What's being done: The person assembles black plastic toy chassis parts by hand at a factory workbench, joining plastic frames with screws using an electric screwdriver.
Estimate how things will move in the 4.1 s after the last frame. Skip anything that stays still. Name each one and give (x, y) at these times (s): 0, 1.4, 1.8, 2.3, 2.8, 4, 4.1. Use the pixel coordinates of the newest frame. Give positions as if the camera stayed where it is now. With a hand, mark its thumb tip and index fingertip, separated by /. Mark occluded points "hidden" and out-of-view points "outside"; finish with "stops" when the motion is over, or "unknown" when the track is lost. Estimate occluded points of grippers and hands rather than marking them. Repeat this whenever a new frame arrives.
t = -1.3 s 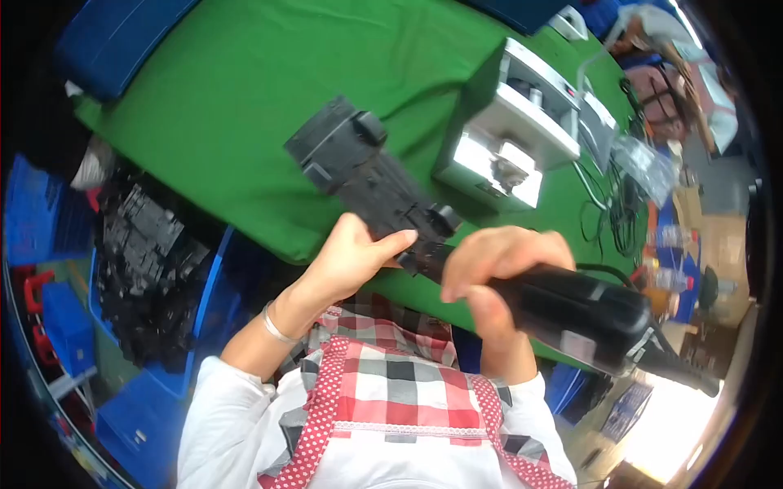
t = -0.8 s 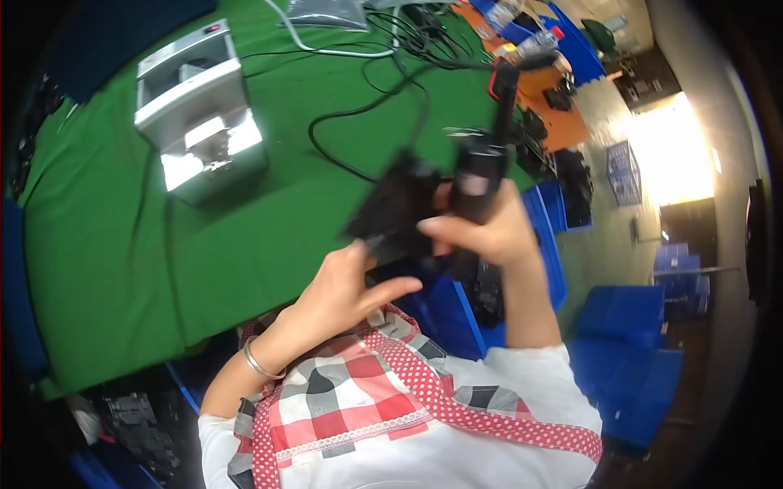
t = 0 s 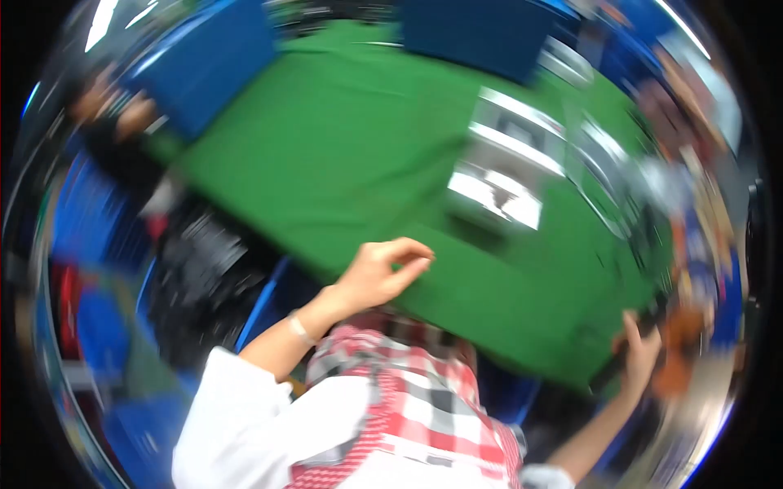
black electric screwdriver: (629, 346) hidden hidden hidden (591, 232) stops
blue bin of chassis parts: (206, 287) (206, 287) (206, 287) (206, 287) (206, 287) (200, 302) (198, 302)
bunch of black plastic chassis: hidden (217, 266) (209, 258) (199, 248) (313, 46) (349, 107) (349, 107)
left hand: (425, 263)/(426, 256) (190, 291)/(173, 291) (183, 283)/(165, 284) (173, 286)/(150, 274) (213, 100)/(195, 82) (255, 368)/(247, 377) (256, 369)/(248, 377)
right hand: (628, 315)/(634, 315) (220, 266)/(227, 256) (210, 273)/(213, 260) (208, 267)/(207, 253) (298, 87)/(291, 88) (276, 282)/(255, 273) (278, 280)/(258, 273)

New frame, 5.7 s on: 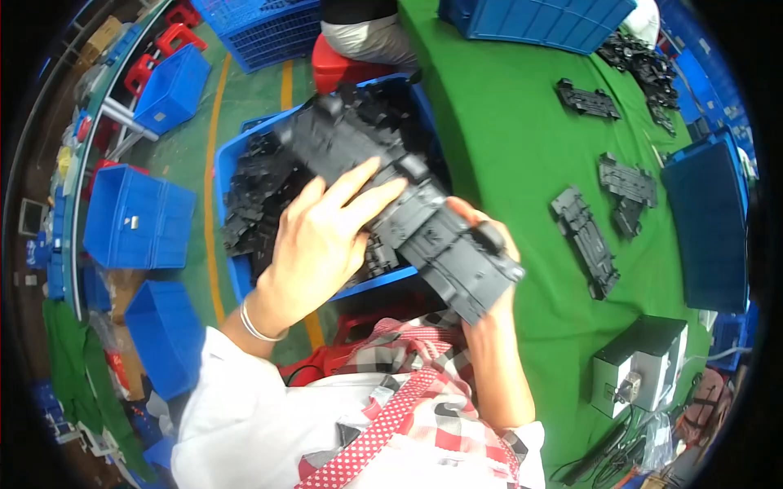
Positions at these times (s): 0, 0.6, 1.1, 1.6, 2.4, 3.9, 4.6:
bunch of black plastic chassis: (401, 208) (610, 182) (610, 182) (610, 182) hidden hidden hidden
bunch of black plastic chassis: hidden hidden (336, 167) (346, 158) (507, 120) (609, 139) (609, 139)
left hand: (358, 229)/(404, 184) (374, 115)/(348, 84) (331, 209)/(312, 147) (340, 230)/(331, 170) (480, 212)/(502, 136) (339, 296)/(324, 301) (326, 264)/(296, 234)
right hand: (493, 219)/(466, 200) (626, 266)/(626, 260) (369, 163)/(387, 167) (357, 181)/(368, 165) (524, 208)/(536, 163) (519, 305)/(533, 301) (495, 305)/(513, 304)

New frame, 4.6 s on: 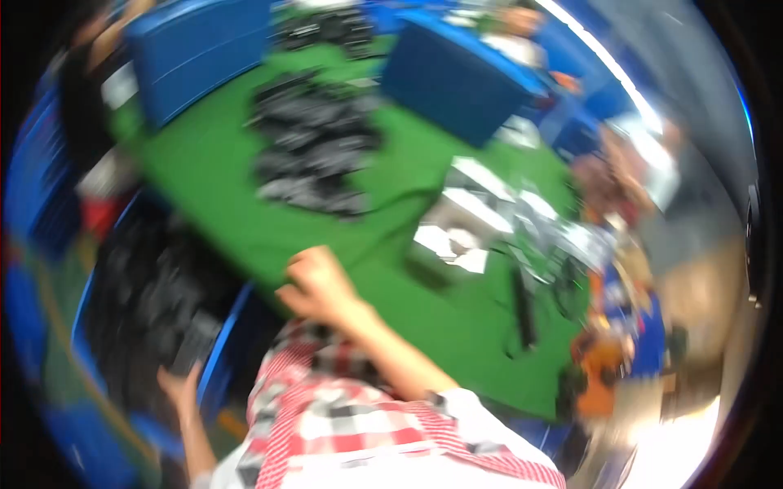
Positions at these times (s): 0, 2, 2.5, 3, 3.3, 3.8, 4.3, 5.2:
left hand: (194, 365)/(161, 359) (232, 150)/(216, 131) (174, 182)/(169, 176) (193, 294)/(162, 277) (178, 297)/(159, 270) (169, 292)/(156, 268) (152, 289)/(138, 263) (145, 273)/(137, 255)
right hand: (289, 291)/(300, 279) (449, 314)/(442, 293) unknown

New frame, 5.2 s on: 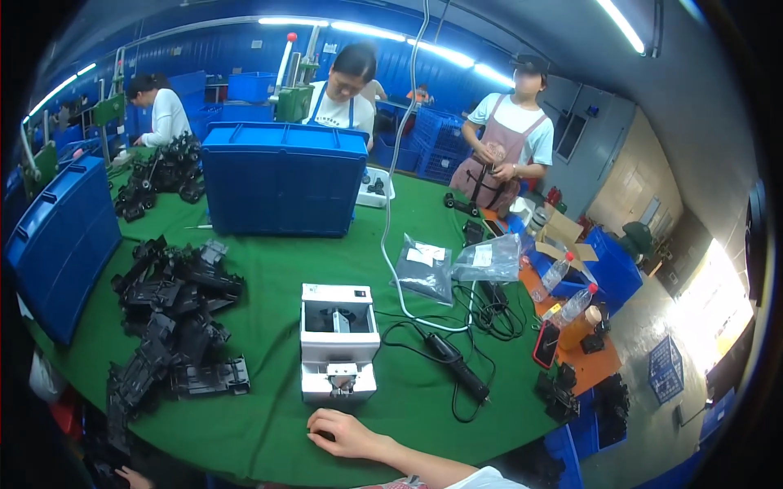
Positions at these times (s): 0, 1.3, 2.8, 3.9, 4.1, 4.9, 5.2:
bunch of black plastic chassis: hidden (120, 466) (143, 362) (143, 362) (143, 362) hidden hidden
bunch of black plastic chassis: hidden hidden outside (67, 306) (151, 295) (216, 272) (216, 272)
right hand: (312, 436)/(317, 433) (317, 432)/(319, 429) (327, 413)/(332, 415) (317, 424)/(324, 423) (315, 428)/(322, 426) (306, 426)/(316, 425) (307, 427)/(318, 425)

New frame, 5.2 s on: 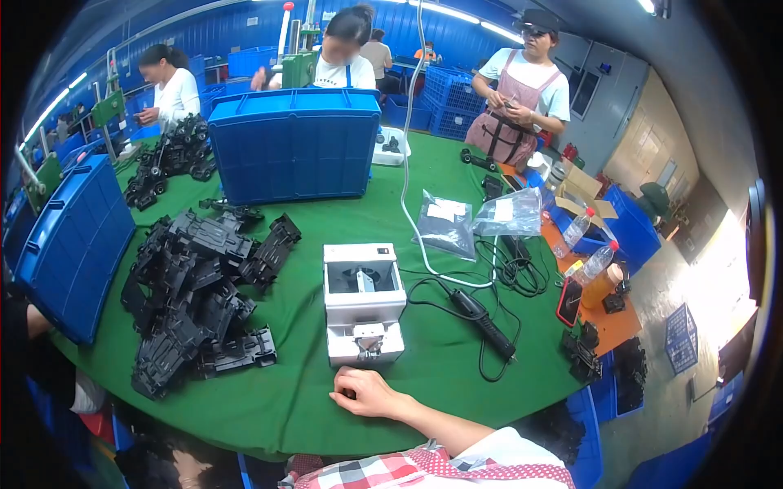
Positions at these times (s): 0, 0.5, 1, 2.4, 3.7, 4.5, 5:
left hand: (211, 472)/(181, 452) (212, 466)/(205, 440) (216, 470)/(200, 457) (224, 468)/(212, 448) (139, 401)/(112, 395) outside outside
right hand: (333, 396)/(344, 393) (331, 397)/(340, 394) (335, 397)/(344, 395) (339, 399)/(345, 396) (350, 381)/(357, 381) (354, 371)/(361, 371) (346, 387)/(356, 389)

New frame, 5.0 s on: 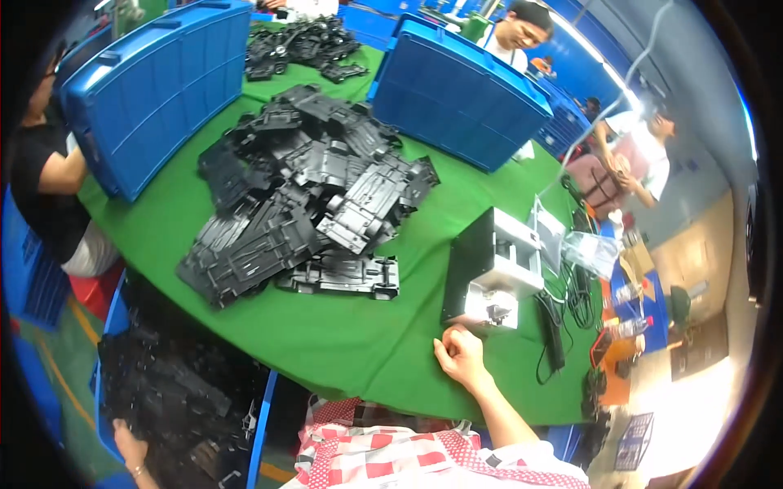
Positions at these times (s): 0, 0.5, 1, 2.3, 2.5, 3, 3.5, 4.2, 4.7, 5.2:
black electric screwdriver: (552, 330) (552, 330) (552, 330) (552, 330) (552, 330) (552, 330) (552, 330) (552, 330) (549, 327) (572, 362)
bunch of black plastic chassis: (147, 397) (148, 379) (152, 399) (417, 179) (433, 188) (419, 205) hidden hidden hidden hidden
black plastic toy chassis: hidden hidden hidden hidden hidden (435, 157) (470, 225) (467, 327) (415, 367) (418, 367)
left hand: (135, 443)/(122, 423) (132, 422)/(119, 401) (146, 444)/(119, 419) (392, 177)/(401, 174) (402, 174)/(418, 170) (419, 145)/(422, 140) (452, 228)/(449, 228) (450, 337)/(438, 301) (425, 340)/(423, 326) (424, 332)/(427, 332)
right hand: (436, 341)/(448, 347) (435, 340)/(447, 348) (431, 345)/(444, 352) (544, 408)/(542, 404) (610, 462)/(601, 460) (658, 466)/(641, 479) (523, 368)/(521, 371) (464, 357)/(471, 330) (549, 336)/(560, 329) (568, 352)/(561, 352)

